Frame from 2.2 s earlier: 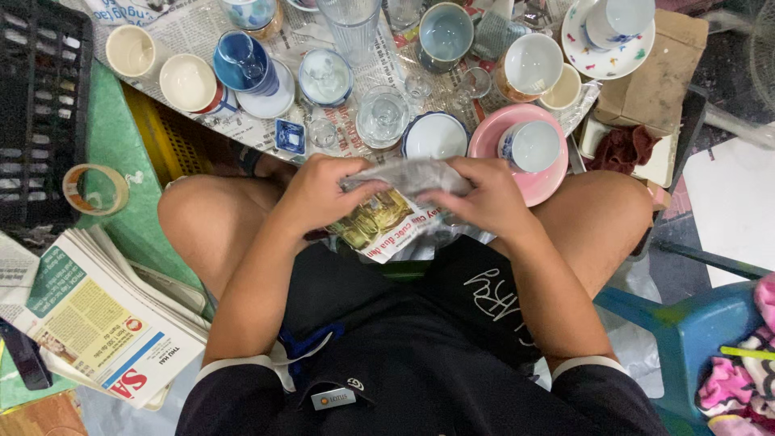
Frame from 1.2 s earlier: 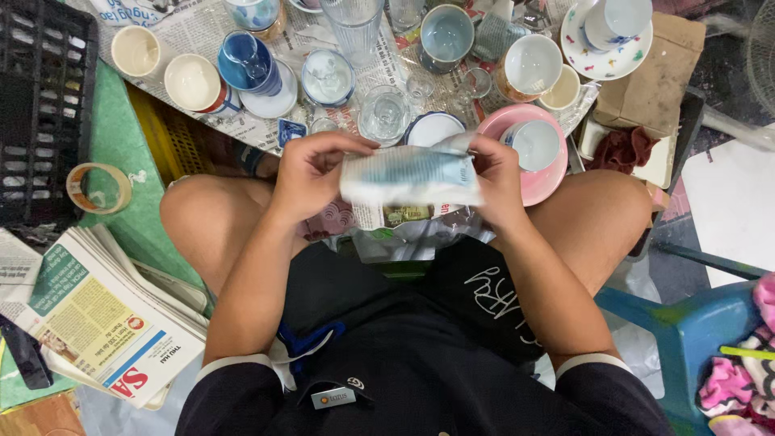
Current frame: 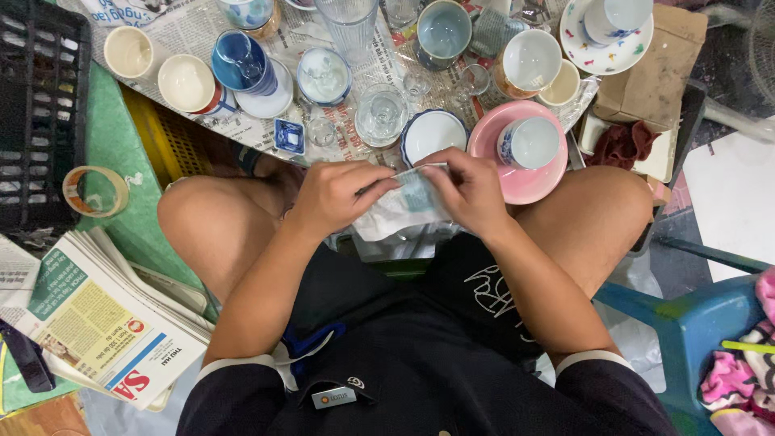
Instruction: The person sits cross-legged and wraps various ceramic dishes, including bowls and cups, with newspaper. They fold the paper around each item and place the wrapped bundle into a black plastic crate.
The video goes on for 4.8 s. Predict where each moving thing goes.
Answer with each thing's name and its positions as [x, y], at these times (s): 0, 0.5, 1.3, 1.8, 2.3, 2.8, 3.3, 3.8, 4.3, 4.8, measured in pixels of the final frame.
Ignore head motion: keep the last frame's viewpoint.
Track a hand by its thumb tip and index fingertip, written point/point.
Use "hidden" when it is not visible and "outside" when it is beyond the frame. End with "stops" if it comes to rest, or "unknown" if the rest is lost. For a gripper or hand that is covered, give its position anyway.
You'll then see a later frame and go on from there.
newspaper sheet with yellow photo and teal patch: [402, 203] [408, 222] [411, 189] [405, 192] [405, 207] [402, 187] [405, 177] [326, 200] outside hidden
left hand: [396, 185]/[388, 176] [394, 208]/[391, 190] [363, 179]/[379, 183] [373, 184]/[387, 168] [390, 202]/[394, 182] [383, 180]/[394, 170] [374, 186]/[396, 166] [288, 193]/[305, 179] outside outside
right hand: [427, 169]/[424, 163] [436, 177]/[429, 170] [434, 192]/[429, 187] [420, 182]/[424, 152] [426, 185]/[423, 173] [436, 179]/[423, 170] [416, 177]/[421, 138] [362, 188]/[345, 177] [284, 233]/[264, 215] [276, 249]/[255, 224]

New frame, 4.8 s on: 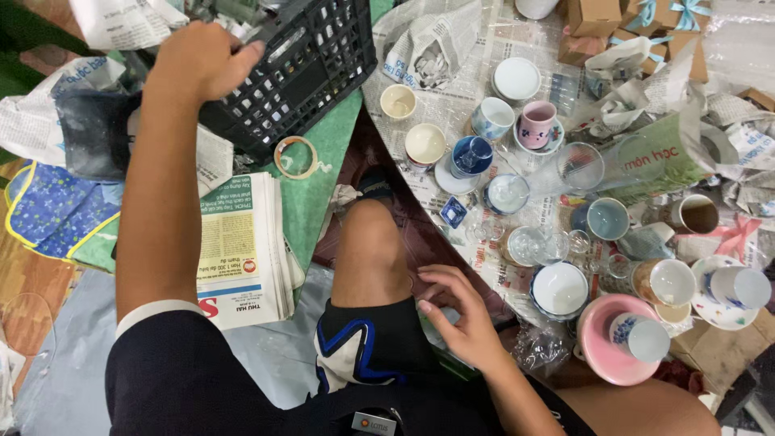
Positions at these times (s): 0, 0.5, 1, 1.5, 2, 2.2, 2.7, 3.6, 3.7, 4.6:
newspaper sheet with blue headlines: [430, 46] [430, 46] [455, 40] [444, 46] [435, 55] [440, 59] [448, 46] [531, 263] [534, 295] [556, 295]
left hand: [258, 47]/[239, 52] [332, 35]/[331, 19] [439, 78]/[437, 8] [445, 57]/[422, 0] [434, 38]/[394, 31] [438, 49]/[401, 37] [453, 37]/[436, 21] [484, 261]/[482, 281] [490, 289]/[485, 306] [507, 278]/[492, 280]
right hand: [422, 306]/[420, 277] [427, 303]/[426, 274] [428, 295]/[429, 272] [429, 286]/[429, 265] [438, 284]/[439, 263] [441, 282]/[444, 262] [448, 286]/[451, 265] [610, 330]/[579, 274] [563, 330]/[573, 287] [579, 324]/[593, 306]

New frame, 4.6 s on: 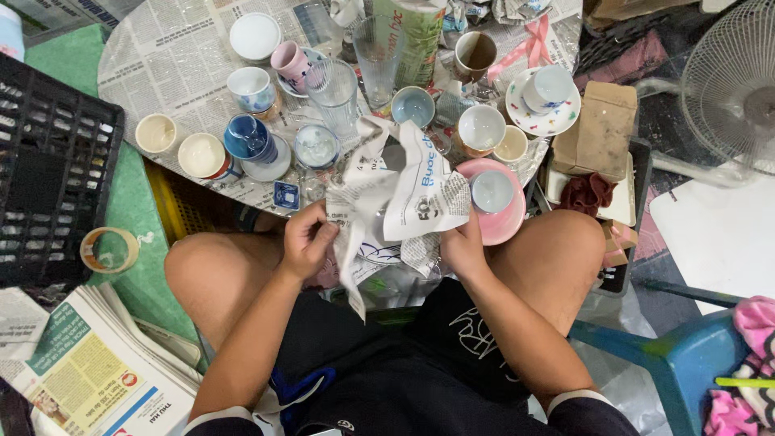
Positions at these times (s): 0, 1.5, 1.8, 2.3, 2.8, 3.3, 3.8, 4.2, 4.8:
newspaper sheet with blue headlines: [394, 203] [320, 301] [311, 297] [315, 283] [314, 284] [304, 271] [317, 255] [331, 232] [364, 240]
large white bowl: [390, 170] [105, 83] [149, 28] [182, 47] [179, 50] [161, 78] stops
left hand: [335, 220]/[328, 229] [37, 106]/[81, 145] [101, 35]/[110, 56] [151, 66]/[145, 71] [142, 71]/[128, 70] [200, 124]/[193, 74] [257, 177]/[254, 176] [264, 178]/[255, 188] [272, 179]/[270, 171]
right hand: [436, 212]/[438, 190] [423, 245]/[405, 230] [392, 257]/[374, 245] [389, 257]/[370, 245] [389, 259]/[371, 248] [392, 240]/[382, 215] [383, 291]/[394, 190] [383, 283]/[411, 214] [445, 218]/[450, 195]

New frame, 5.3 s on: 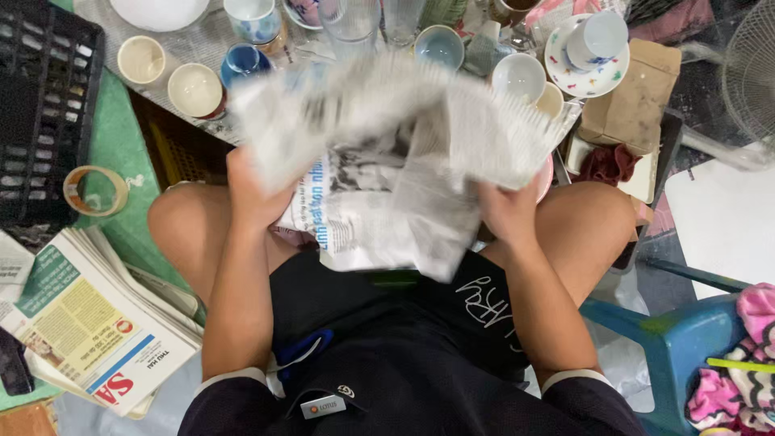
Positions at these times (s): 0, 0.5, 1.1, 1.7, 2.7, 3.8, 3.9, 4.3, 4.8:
newspaper sheet with blue headlines: [394, 170] [451, 135] [405, 173] [335, 159] [404, 224] [364, 294] [359, 288] [391, 247] [378, 240]
left hand: [313, 160]/[302, 141] [326, 183]/[330, 174] [325, 168]/[324, 156] [248, 127]/[248, 118] [306, 175]/[306, 169] [286, 260]/[273, 238] [330, 279]/[304, 232] [329, 260]/[351, 240] [318, 211]/[318, 178]
right hand: [482, 167]/[486, 161] [543, 143]/[549, 135] [509, 161]/[515, 150] [444, 198]/[446, 167] [491, 167]/[493, 156] [454, 236]/[454, 235] [445, 249]/[439, 247] [446, 263]/[447, 232] [465, 195]/[470, 186]

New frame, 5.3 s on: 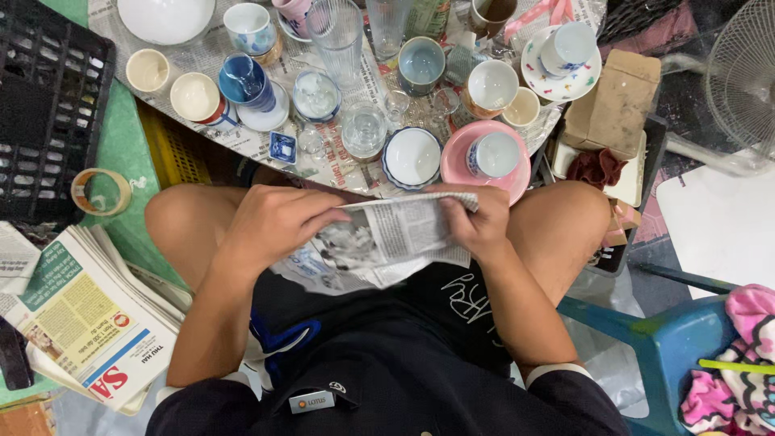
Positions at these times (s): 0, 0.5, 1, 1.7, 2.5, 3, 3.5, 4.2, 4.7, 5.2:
newspaper sheet with blue headlines: [375, 240] [363, 269] [387, 241] [360, 225] [370, 151] [382, 185] [381, 213] [368, 222] [379, 234] [394, 223]
left hand: [343, 216]/[339, 207] [392, 225]/[390, 208] [317, 208]/[302, 204] [335, 197]/[325, 191] [324, 174]/[324, 169] [325, 184]/[326, 173] [293, 188]/[309, 191] [362, 220]/[359, 206] [363, 216]/[345, 209] [329, 196]/[298, 199]
right hand: [444, 197]/[432, 186] [413, 206]/[405, 198] [466, 169]/[455, 165] [423, 215]/[429, 187] [423, 177]/[421, 169] [433, 168]/[432, 153] [452, 174]/[439, 176] [385, 213]/[397, 199] [424, 188]/[412, 185] [457, 173]/[446, 169]

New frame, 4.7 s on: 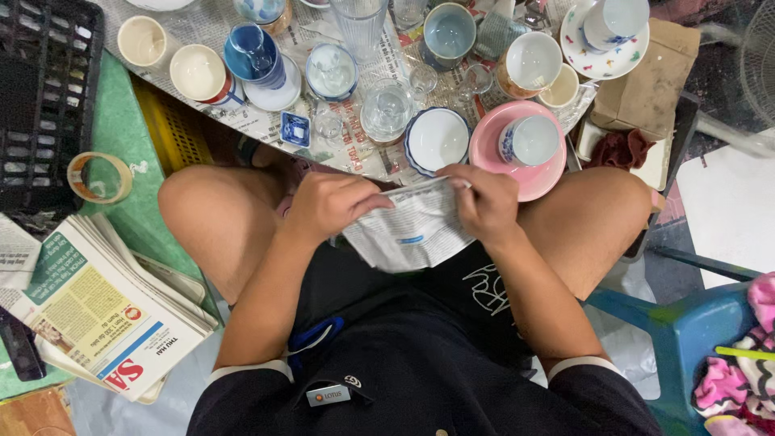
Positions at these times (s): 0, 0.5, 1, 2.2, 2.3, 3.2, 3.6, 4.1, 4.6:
newspaper sheet with blue headlines: [409, 225] [425, 213] [412, 219] [409, 196] [406, 195] [396, 211] [401, 219] [410, 173] [407, 197]
left hand: [392, 206]/[373, 199] [355, 185]/[322, 187] [396, 216]/[390, 202] [349, 174]/[362, 178] [345, 173]/[359, 180] [379, 193]/[376, 185] [390, 217]/[392, 200] [388, 181]/[388, 180] [364, 188]/[387, 186]
right hand: [456, 176]/[444, 172] [494, 160]/[483, 156] [433, 218]/[439, 188] [443, 182]/[440, 181] [453, 182]/[440, 185] [428, 185]/[423, 173] [424, 194]/[418, 178] [425, 181]/[423, 168] [440, 190]/[425, 185]

